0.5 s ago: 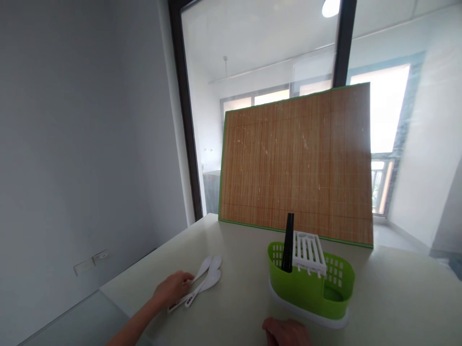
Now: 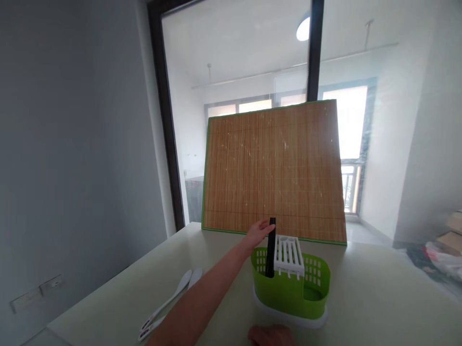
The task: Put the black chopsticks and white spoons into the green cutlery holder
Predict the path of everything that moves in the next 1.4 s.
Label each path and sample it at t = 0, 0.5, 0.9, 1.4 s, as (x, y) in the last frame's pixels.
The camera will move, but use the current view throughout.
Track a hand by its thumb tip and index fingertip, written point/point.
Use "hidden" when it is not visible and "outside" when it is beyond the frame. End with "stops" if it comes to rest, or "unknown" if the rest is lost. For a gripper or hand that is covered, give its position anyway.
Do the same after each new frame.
black chopsticks: (271, 249) (264, 254) (243, 220) (164, 270)
left hand: (273, 226)/(270, 222) (272, 239)/(269, 250) (245, 206)/(248, 219) (182, 262)/(175, 273)

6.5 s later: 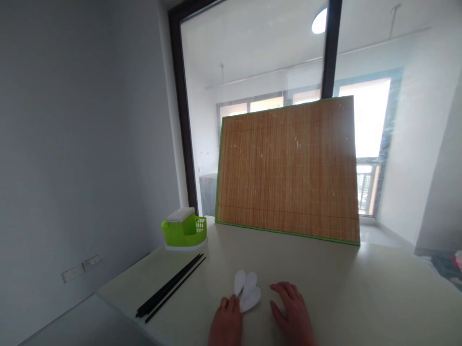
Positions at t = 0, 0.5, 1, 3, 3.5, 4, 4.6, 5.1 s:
green cutlery holder: (183, 232) (183, 232) (183, 232) (183, 232) (184, 230) (221, 239) (269, 250) (288, 253)
bunch of white spoons: (243, 297) (293, 325) (286, 333) (293, 317) stops
black chopsticks: (171, 287) (171, 287) (171, 287) (276, 317) (274, 306) stops
right hand: (275, 303)/(270, 289) (288, 301)/(282, 291) (289, 300)/(288, 305) (292, 306)/(281, 303) (289, 309)/(277, 304) (286, 310)/(277, 304) (285, 312)/(276, 310) (286, 308)/(279, 293)

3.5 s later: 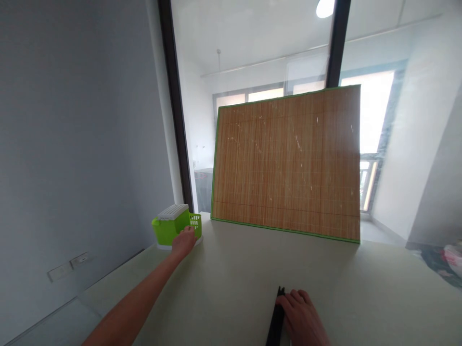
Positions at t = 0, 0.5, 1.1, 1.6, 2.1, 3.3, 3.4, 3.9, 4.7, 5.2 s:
green cutlery holder: (176, 229) (217, 238) (268, 250) (289, 254) (290, 259) stops
pair of black chopsticks: hidden hidden hidden hidden hidden (261, 326) (262, 327) (243, 325) (229, 297) (240, 269)
right hand: (289, 313)/(277, 307) (286, 313)/(276, 308) (285, 316)/(275, 314) (286, 311)/(278, 295) (284, 312)/(277, 312) (283, 323)/(270, 320) (283, 323)/(272, 321) (282, 321)/(271, 320) (282, 317)/(276, 314) (279, 315)/(273, 307)

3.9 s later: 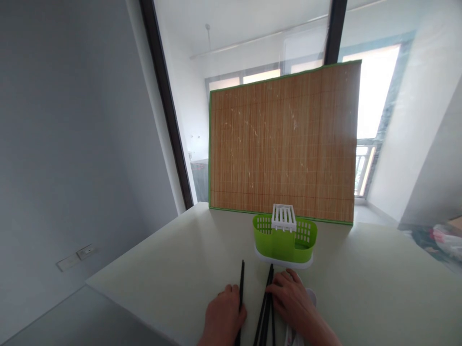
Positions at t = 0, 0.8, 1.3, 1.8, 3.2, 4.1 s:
pair of black chopsticks: (240, 300) (227, 276) (234, 251) (259, 267) (256, 196) (271, 212)
left hand: (238, 304)/(238, 300) (219, 286)/(221, 283) (239, 254)/(240, 253) (262, 272)/(264, 271) (258, 196)/(256, 195) (272, 214)/(270, 213)
right hand: (276, 295)/(266, 295) (276, 292)/(271, 289) (273, 290)/(267, 284) (262, 296)/(260, 295) (266, 295)/(257, 284) (267, 295)/(261, 291)

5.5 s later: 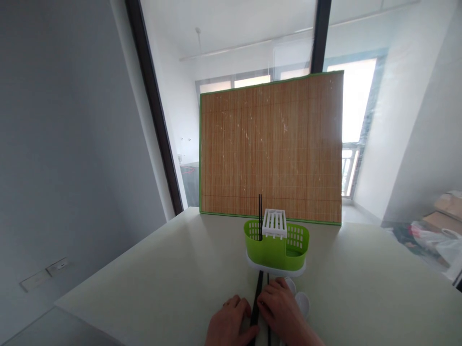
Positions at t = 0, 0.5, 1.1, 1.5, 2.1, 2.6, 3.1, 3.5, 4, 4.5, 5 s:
pair of black chopsticks: (256, 308) (253, 308) (243, 310) (224, 304) (209, 290) (249, 264) (245, 275) (235, 261) (254, 213) (259, 218) (261, 218)
left hand: (251, 330)/(249, 319) (243, 325)/(242, 321) (237, 324)/(236, 320) (215, 316)/(218, 309) (207, 290)/(211, 288) (248, 276)/(249, 265) (246, 282)/(248, 282) (238, 259)/(238, 259) (257, 211)/(253, 210) (261, 219)/(259, 220) (263, 218)/(263, 218)
right hand: (261, 303)/(261, 309) (257, 313)/(252, 312) (258, 312)/(254, 313) (257, 310)/(258, 316) (257, 310)/(259, 316) (248, 310)/(243, 305) (248, 309)/(246, 310) (250, 304)/(247, 302) (259, 292)/(256, 297) (258, 297)/(257, 302) (258, 296)/(257, 303)

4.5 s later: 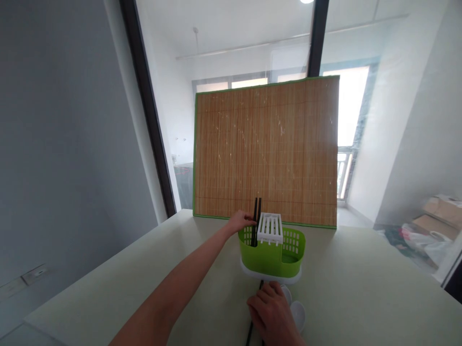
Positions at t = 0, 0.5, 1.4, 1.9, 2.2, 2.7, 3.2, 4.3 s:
black chopsticks: (253, 319) (253, 319) (260, 315) (229, 316) (212, 312) (251, 273) (245, 285) (243, 206)
right hand: (252, 307)/(251, 313) (252, 306)/(251, 313) (268, 287)/(263, 286) (255, 309)/(245, 309) (254, 312)/(246, 314) (249, 322)/(246, 324) (250, 323)/(251, 324) (254, 311)/(249, 311)

